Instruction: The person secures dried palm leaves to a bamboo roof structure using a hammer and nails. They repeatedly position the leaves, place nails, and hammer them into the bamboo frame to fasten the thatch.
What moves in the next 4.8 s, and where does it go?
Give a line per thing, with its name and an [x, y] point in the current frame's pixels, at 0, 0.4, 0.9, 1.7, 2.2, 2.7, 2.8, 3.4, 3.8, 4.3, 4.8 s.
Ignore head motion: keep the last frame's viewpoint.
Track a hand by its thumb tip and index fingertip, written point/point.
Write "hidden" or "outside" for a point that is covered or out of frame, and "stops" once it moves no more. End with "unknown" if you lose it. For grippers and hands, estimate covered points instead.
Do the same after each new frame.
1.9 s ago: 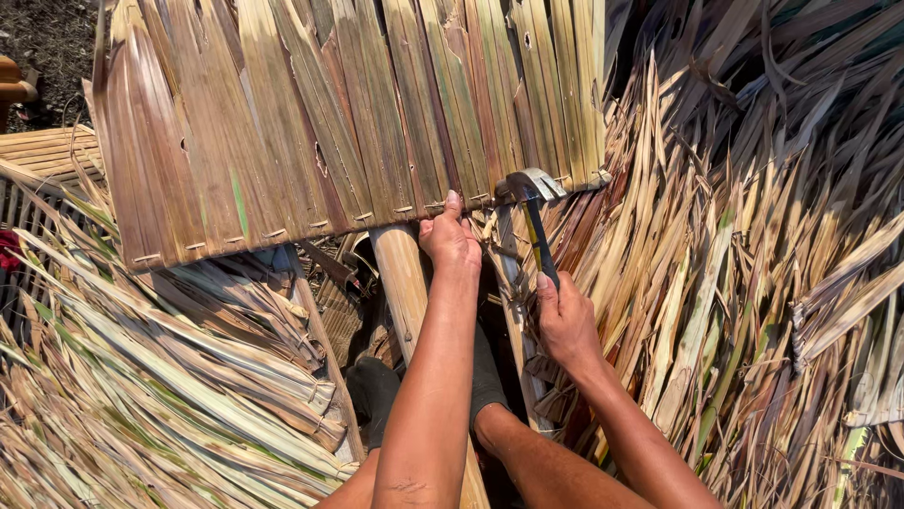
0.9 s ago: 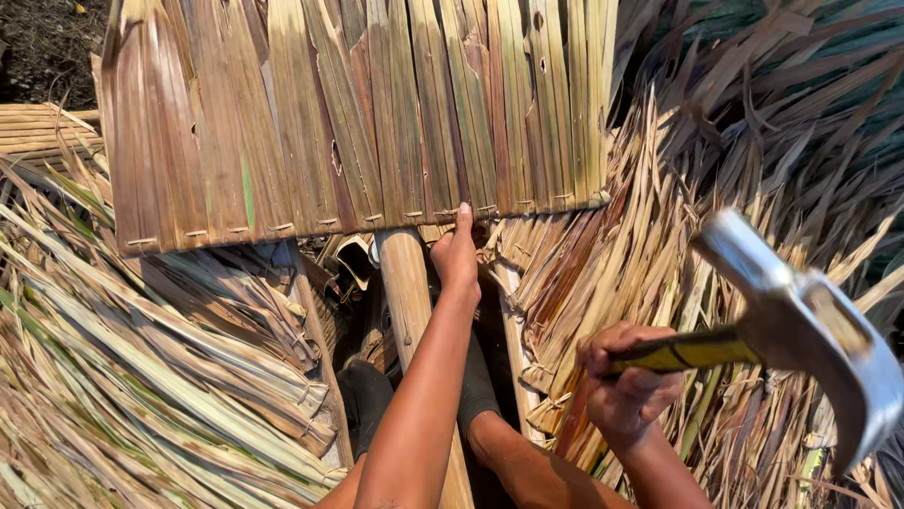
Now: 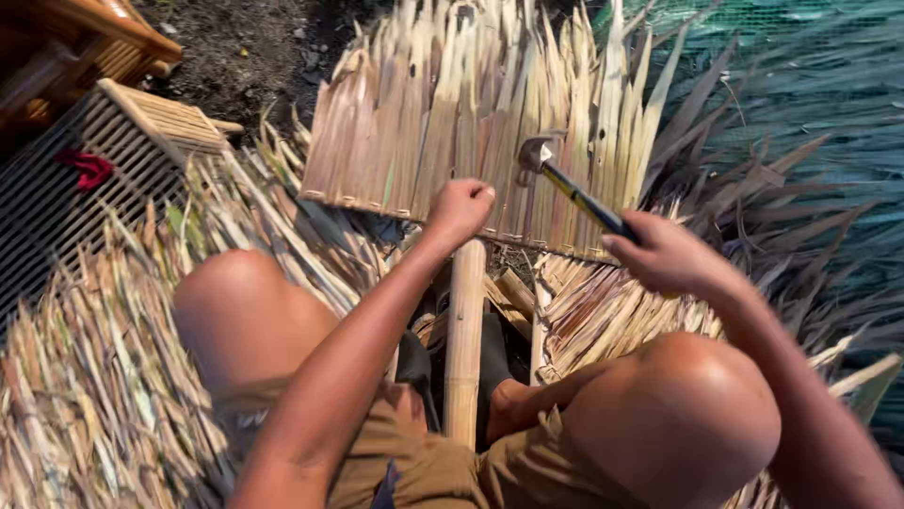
claw hammer with yellow and black handle: [572, 191] [263, 381] outside [421, 237] [438, 219] [422, 234] [424, 232] [410, 234] [410, 237] [426, 228] [430, 235]
left hand: [492, 189]/[490, 190] outside/[230, 495] outside [327, 238]/[329, 244] [352, 182]/[348, 181] [372, 202]/[371, 195] [390, 211]/[390, 205] [396, 227]/[398, 221] [395, 220]/[396, 216] [373, 210]/[370, 215] [368, 209]/[359, 213]
right hand: [595, 241]/[611, 252] [344, 438]/[377, 427] outside [438, 258]/[453, 276] [446, 246]/[455, 262] [430, 268]/[444, 282] [434, 268]/[445, 284] [416, 268]/[431, 280] [421, 266]/[435, 275] [432, 259]/[447, 281] [437, 266]/[454, 287]

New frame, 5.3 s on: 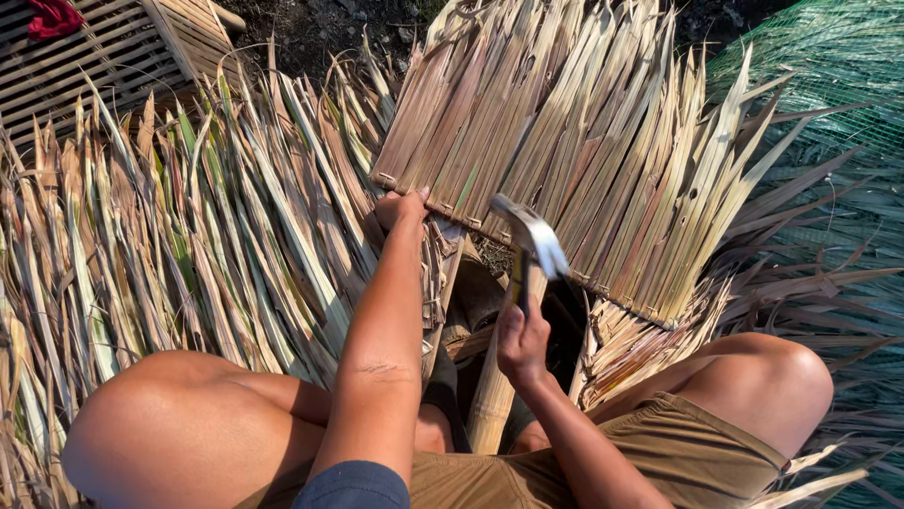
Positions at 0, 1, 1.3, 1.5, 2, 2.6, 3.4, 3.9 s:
claw hammer with yellow and black handle: [523, 262] [495, 237] [414, 306] outside outside outside outside outside
tan stitched palm thatch panel: [558, 158] [578, 153] [549, 128] [549, 128] [549, 128] [549, 128] hidden hidden
left hand: [422, 189]/[411, 195] [405, 168]/[408, 168] [302, 291]/[303, 261] outside outside outside outside outside
right hand: [509, 290]/[505, 295] [502, 274]/[512, 294] [430, 356]/[455, 369] outside outside outside outside outside

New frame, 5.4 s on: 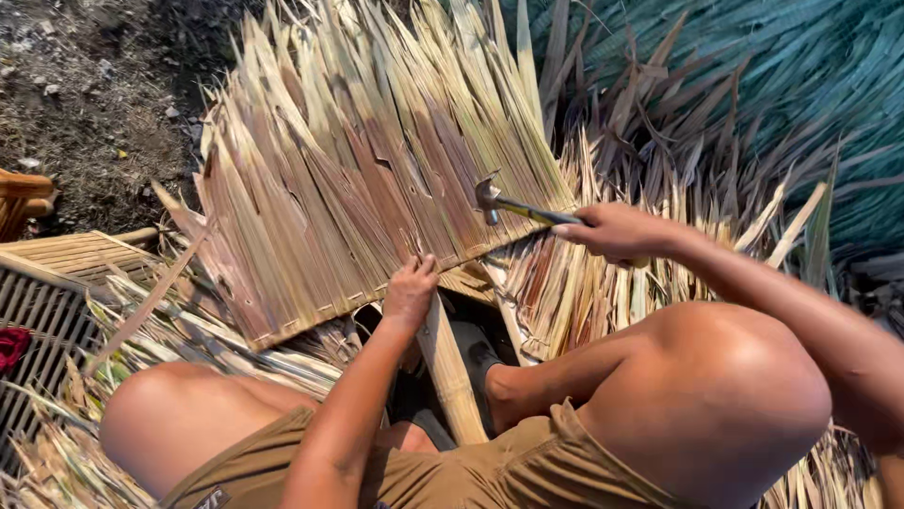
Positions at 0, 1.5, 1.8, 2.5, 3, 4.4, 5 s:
claw hammer with yellow and black handle: [525, 211] [520, 256] [521, 255] [528, 251] [532, 263] [560, 242] [545, 122]
reddish-brown streaked palm thatch panel: [374, 177] [401, 168] [402, 163] [389, 177] [391, 193] [380, 194] [374, 180]
left hand: [430, 288]/[430, 282] [485, 245]/[487, 241] [489, 243]/[489, 239] [457, 248]/[455, 251] [459, 256]/[454, 263] [458, 256]/[454, 275] [422, 269]/[426, 262]
right hand: [560, 234]/[581, 248] [539, 292]/[539, 311] [542, 291]/[544, 306] [541, 287]/[545, 310] [544, 295]/[550, 319] [554, 290]/[549, 305] [593, 173]/[627, 186]

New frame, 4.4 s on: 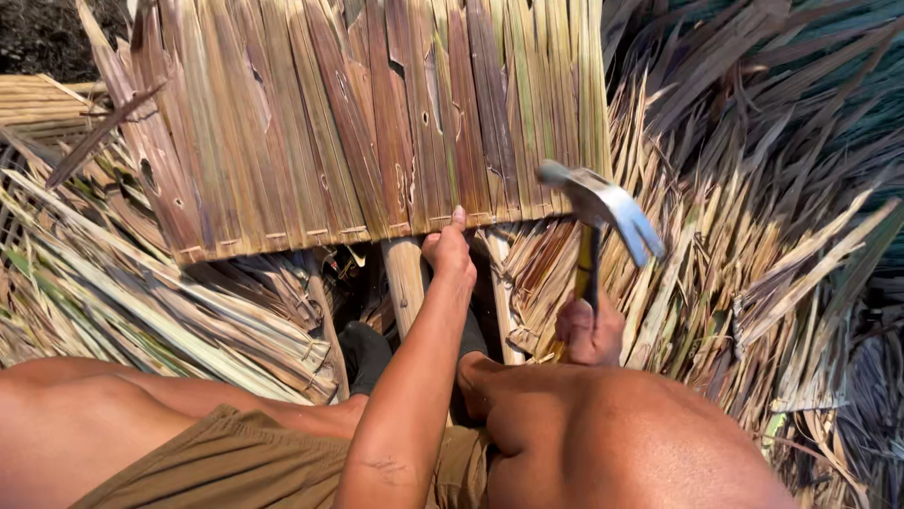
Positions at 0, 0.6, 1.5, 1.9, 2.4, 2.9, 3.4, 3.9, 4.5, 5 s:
claw hammer with yellow and black handle: [590, 238] [646, 111] outside outside [314, 319] [351, 261] [327, 273] [327, 269] [359, 251] [369, 245]
reddish-brown streaked palm thatch panel: [374, 120] [366, 106] [383, 119] [383, 119] [383, 119] [348, 113] [338, 111] [338, 105] [372, 90] [381, 85]
left hand: [460, 213]/[452, 235] [412, 238]/[419, 227] outside outside [150, 424]/[129, 400] [309, 245]/[308, 241] [311, 243]/[311, 240] [307, 240]/[305, 233] [274, 212]/[269, 219] [283, 202]/[276, 212]
right hand: [568, 298]/[557, 309] [698, 218]/[737, 239] outside outside [347, 353]/[396, 357] [380, 301]/[412, 306] [346, 315]/[378, 315] [349, 309]/[380, 318] [386, 289]/[410, 309] [390, 284]/[417, 304]

